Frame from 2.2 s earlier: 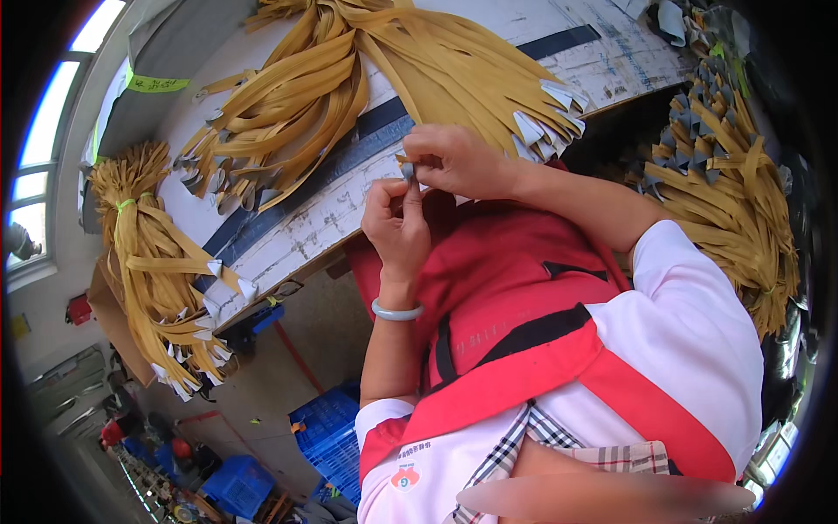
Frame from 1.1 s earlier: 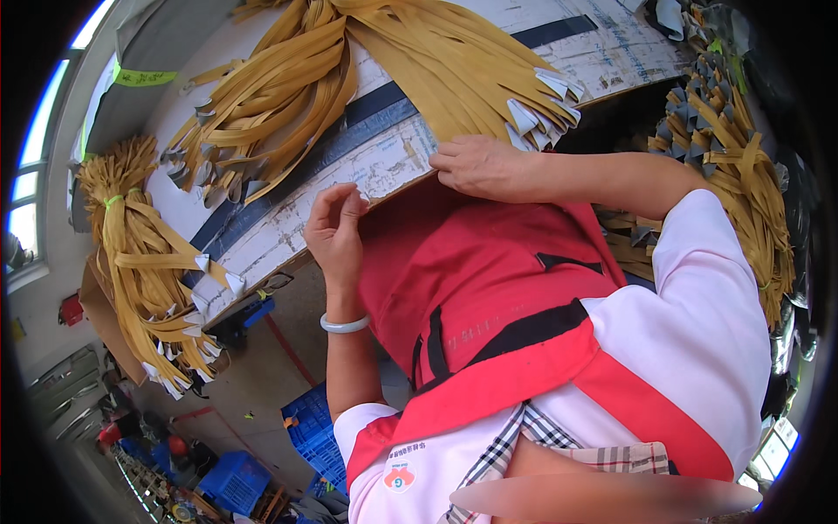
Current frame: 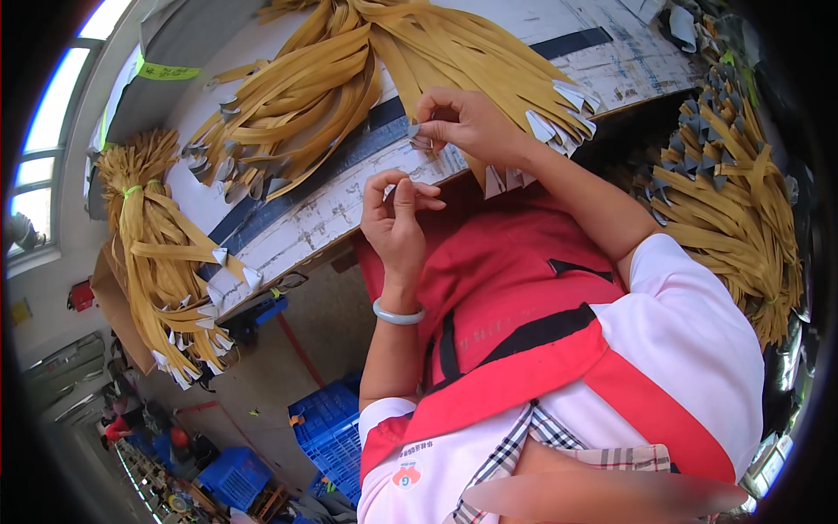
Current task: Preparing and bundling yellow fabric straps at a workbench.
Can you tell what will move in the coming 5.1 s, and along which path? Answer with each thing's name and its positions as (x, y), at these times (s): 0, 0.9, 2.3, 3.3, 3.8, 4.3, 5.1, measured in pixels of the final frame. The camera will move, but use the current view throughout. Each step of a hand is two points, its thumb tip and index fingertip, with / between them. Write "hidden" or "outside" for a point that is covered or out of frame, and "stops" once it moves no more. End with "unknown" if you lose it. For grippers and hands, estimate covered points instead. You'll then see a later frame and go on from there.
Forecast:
yellow strap with grey tip: (403, 79) (322, 107) hidden hidden hidden hidden hidden
yellow strap with grey tip: hidden hidden (421, 102) (402, 97) hidden hidden hidden
yellow strap with grey tip: hidden hidden hidden hidden hidden (466, 76) (447, 67)
left hand: (413, 178)/(406, 168) (256, 198)/(260, 203) (453, 206)/(449, 193) (417, 196)/(410, 196) (227, 222)/(223, 216) (460, 191)/(463, 185) (441, 176)/(433, 164)
right hand: (424, 132)/(427, 124) (468, 88)/(470, 102) (457, 192)/(462, 190) (433, 165)/(437, 173) (512, 158)/(508, 154) (546, 144)/(540, 140) (447, 166)/(454, 167)

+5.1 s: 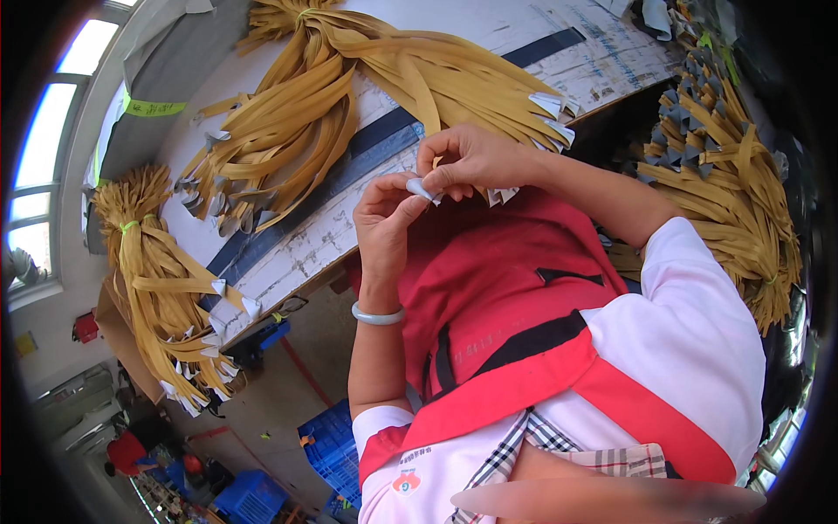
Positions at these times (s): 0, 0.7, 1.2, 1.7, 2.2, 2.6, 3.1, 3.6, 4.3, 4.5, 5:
yellow strap with grey tip: (419, 89) (404, 110) (380, 117) (305, 139) hidden hidden hidden hidden hidden hidden hidden
yellow strap with grey tip: hidden hidden hidden hidden hidden (438, 121) (400, 104) (371, 99) (361, 113) (365, 108) (370, 117)
left hand: (421, 197)/(412, 186) (404, 200)/(394, 188) (423, 208)/(418, 213) (234, 234)/(234, 233) (383, 219)/(379, 219) (333, 231)/(333, 226) (450, 201)/(444, 190) (445, 182)/(432, 177) (419, 183)/(413, 191) (420, 183)/(415, 184) (399, 200)/(397, 199)
right hand: (426, 187)/(434, 187) (422, 189)/(424, 181) (414, 191)/(422, 194) (473, 132)/(483, 141) (408, 201)/(424, 213) (514, 188)/(511, 183) (456, 188)/(460, 188) (437, 159)/(445, 160) (428, 169)/(431, 164) (428, 164)/(428, 159) (405, 179)/(409, 180)

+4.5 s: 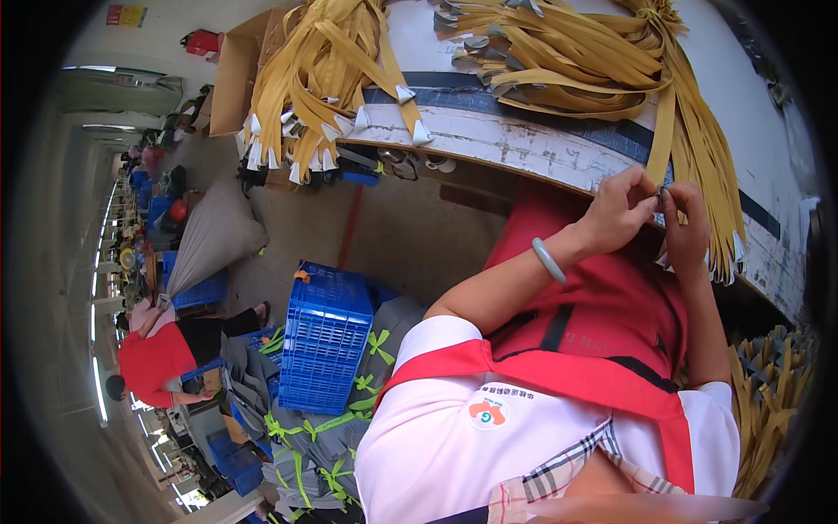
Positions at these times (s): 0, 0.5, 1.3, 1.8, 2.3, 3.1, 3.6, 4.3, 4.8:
yellow strap with grey tip: hidden hidden (675, 171) (685, 148) (678, 145) (671, 129) hidden hidden hidden
yellow strap with grey tip: hidden hidden hidden hidden hidden hidden (666, 172) (674, 148) (666, 143)
left hand: (649, 199)/(645, 196) (627, 192)/(630, 191) (623, 217)/(630, 212) (650, 218)/(654, 211) (640, 191)/(640, 192) (608, 145)/(606, 145) (613, 208)/(619, 204) (630, 220)/(632, 201) (628, 213)/(627, 196)
right hand: (660, 194)/(664, 192) (650, 187)/(648, 189) (666, 259)/(668, 257) (662, 225)/(662, 221) (649, 201)/(657, 199) (671, 183)/(667, 192) (658, 264)/(659, 260) (647, 208)/(647, 213) (646, 224)/(644, 221)

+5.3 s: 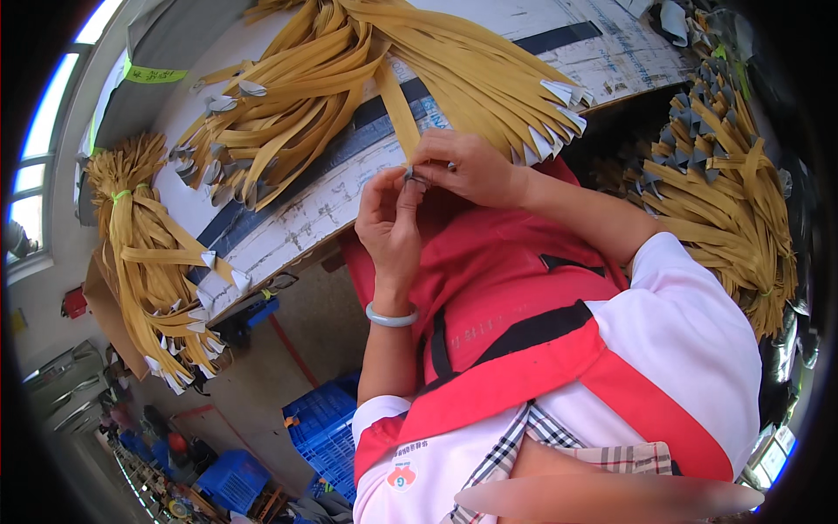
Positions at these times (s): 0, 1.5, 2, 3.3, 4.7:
left hand: (407, 186)/(403, 175) (437, 201)/(434, 195) (410, 185)/(407, 192) (254, 221)/(250, 214) (447, 215)/(440, 207)
right hand: (419, 171)/(421, 165) (447, 190)/(451, 187) (422, 185)/(432, 177) (505, 160)/(510, 159) (442, 196)/(447, 197)

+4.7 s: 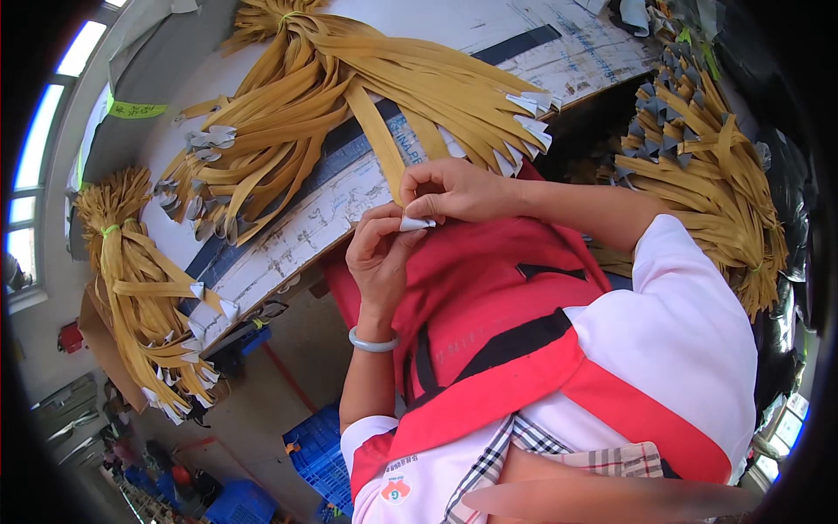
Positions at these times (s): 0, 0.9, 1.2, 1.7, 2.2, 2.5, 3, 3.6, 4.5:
tied bundle of yellow fabric straps: (330, 81) (330, 81) (330, 81) (330, 81) (330, 81) (330, 81) (330, 81) (330, 81) (290, 96)
yellow strap with grey tip: (422, 124) (422, 124) (422, 124) (422, 128) (398, 123) (387, 125) (402, 122) (387, 125) (274, 172)
left hand: (418, 231)/(409, 224) (386, 217)/(382, 212) (344, 219)/(340, 223) (405, 234)/(406, 224) (415, 228)/(409, 220) (398, 235)/(393, 231) (382, 212)/(379, 215) (385, 209)/(381, 210) (228, 213)/(229, 217)
right hand: (410, 213)/(415, 214) (399, 198)/(404, 198) (400, 190)/(409, 193) (455, 209)/(454, 204) (400, 194)/(407, 195) (411, 232)/(415, 225) (398, 214)/(398, 204) (392, 195)/(397, 199) (287, 97)/(277, 64)

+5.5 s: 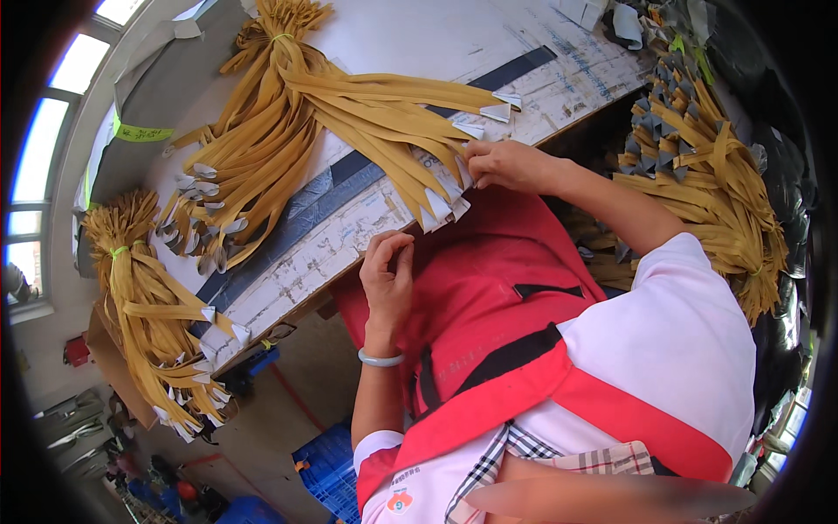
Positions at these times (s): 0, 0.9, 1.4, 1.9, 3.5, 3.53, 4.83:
yellow strap with grey tip: (399, 128) (331, 126) (328, 142) (250, 194) hidden hidden hidden
left hand: (409, 247)/(407, 238) (368, 228)/(364, 227) (356, 230)/(354, 224) (213, 273)/(212, 269) (380, 228)/(374, 224) (377, 226)/(373, 222) (405, 234)/(399, 219)
right hand: (482, 189)/(481, 183) (377, 236)/(383, 224) (369, 215)/(367, 213) (413, 147)/(419, 151) (387, 229)/(395, 221) (383, 224)/(391, 216) (427, 225)/(430, 214)

